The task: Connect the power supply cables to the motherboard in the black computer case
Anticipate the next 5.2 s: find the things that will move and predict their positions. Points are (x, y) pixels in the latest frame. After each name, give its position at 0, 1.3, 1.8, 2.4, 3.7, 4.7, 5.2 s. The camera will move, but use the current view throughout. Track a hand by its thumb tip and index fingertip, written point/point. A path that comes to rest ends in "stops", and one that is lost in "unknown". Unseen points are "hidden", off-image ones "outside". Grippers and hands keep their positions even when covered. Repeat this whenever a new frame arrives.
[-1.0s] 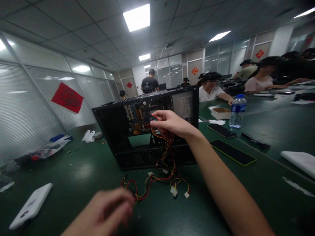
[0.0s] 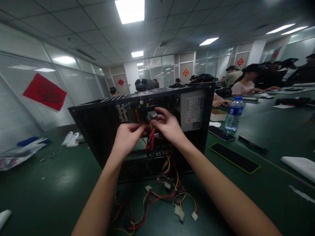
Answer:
black motherboard power connector with multicolored wires: (149, 123) (154, 135) (153, 135) (153, 134) (154, 134) (154, 134) (155, 137)
left hand: (146, 125)/(147, 129) (151, 139)/(150, 144) (151, 139)/(150, 143) (151, 138)/(151, 142) (151, 136)/(149, 138) (150, 135)/(147, 138) (157, 143)/(153, 141)
right hand: (150, 121)/(153, 110) (156, 135)/(157, 131) (156, 135)/(156, 131) (158, 136)/(157, 131) (161, 136)/(158, 135) (162, 137)/(160, 138) (229, 98)/(195, 107)

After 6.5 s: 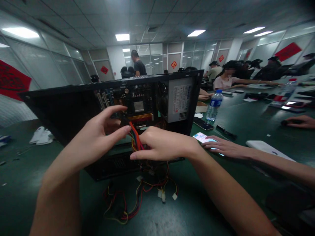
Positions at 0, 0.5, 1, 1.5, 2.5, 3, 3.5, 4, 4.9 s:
black motherboard power connector with multicolored wires: (125, 121) (125, 127) (113, 121) (116, 123) (124, 129) (131, 123) (139, 117) (143, 112) (141, 128)
left hand: (132, 130)/(129, 112) (136, 127)/(133, 129) (120, 118)/(118, 120) (126, 123)/(122, 123) (131, 129)/(129, 128) (136, 132)/(136, 119) (139, 130)/(137, 111) (143, 121)/(137, 107) (138, 134)/(137, 141)
right hand: (130, 159)/(143, 155) (127, 159)/(145, 156) (123, 154)/(130, 149) (211, 98)/(209, 109) (203, 143)/(210, 134) (216, 113)/(216, 108) (142, 115)/(139, 111) (143, 118)/(141, 107) (145, 129)/(147, 126)

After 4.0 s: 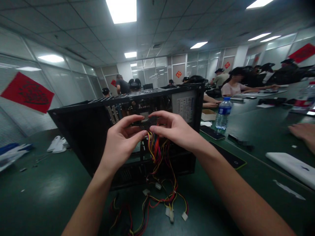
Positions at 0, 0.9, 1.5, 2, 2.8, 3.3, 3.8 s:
black motherboard power connector with multicolored wires: (149, 123) (148, 137) (147, 139) (148, 138) (148, 139) (146, 138) (149, 137)
left hand: (149, 131)/(143, 118) (145, 143)/(144, 150) (144, 141)/(143, 149) (146, 142)/(145, 150) (146, 140)/(144, 143) (144, 137)/(141, 139) (145, 138)/(143, 139)
right hand: (149, 129)/(147, 118) (152, 138)/(154, 135) (151, 137)/(153, 133) (151, 137)/(149, 135) (151, 138)/(151, 137) (151, 137)/(151, 139) (155, 138)/(153, 142)

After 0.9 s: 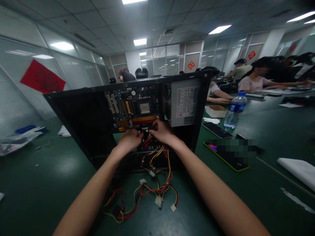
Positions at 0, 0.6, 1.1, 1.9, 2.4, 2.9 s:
left hand: (142, 136)/(141, 142) (142, 134)/(141, 141) (144, 134)/(142, 142) (145, 132)/(142, 136) (142, 130)/(140, 132) (143, 130)/(142, 132)
right hand: (150, 132)/(152, 128) (149, 130)/(152, 126) (150, 130)/(149, 128) (150, 131)/(149, 130) (150, 130)/(149, 132) (154, 131)/(151, 135)

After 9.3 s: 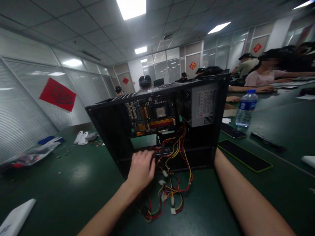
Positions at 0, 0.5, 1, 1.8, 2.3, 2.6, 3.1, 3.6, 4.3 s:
black motherboard power connector with multicolored wires: (144, 152) (145, 149) (141, 133) (149, 133) (151, 119) (150, 120) (155, 125) (157, 123) (156, 122)
left hand: (154, 160)/(155, 155) (145, 156)/(152, 148) (150, 136)/(150, 135) (154, 151)/(154, 128) (149, 129)/(149, 110) (150, 126)/(150, 113) (150, 126)/(151, 115) (157, 132)/(156, 118) (156, 133)/(154, 115)

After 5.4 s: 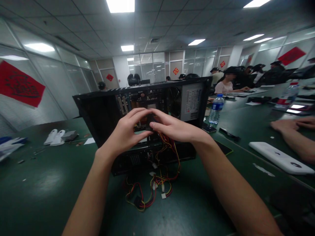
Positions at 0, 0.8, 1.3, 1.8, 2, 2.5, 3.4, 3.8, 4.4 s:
black motherboard power connector with multicolored wires: (149, 122) (154, 122) (154, 125) (152, 125) (151, 127) (142, 125) (150, 127) stops
left hand: (152, 132)/(154, 112) (154, 133)/(156, 117) (154, 135)/(157, 118) (154, 136)/(156, 118) (152, 136)/(156, 120) (143, 133)/(145, 120) (149, 131)/(148, 132) (152, 135)/(150, 143) (150, 132)/(148, 137)
right hand: (149, 124)/(142, 113) (151, 130)/(143, 112) (157, 130)/(149, 115) (154, 131)/(146, 118) (153, 130)/(146, 116) (148, 130)/(140, 129) (153, 126)/(151, 125) (155, 132)/(153, 130) (155, 131)/(154, 129)

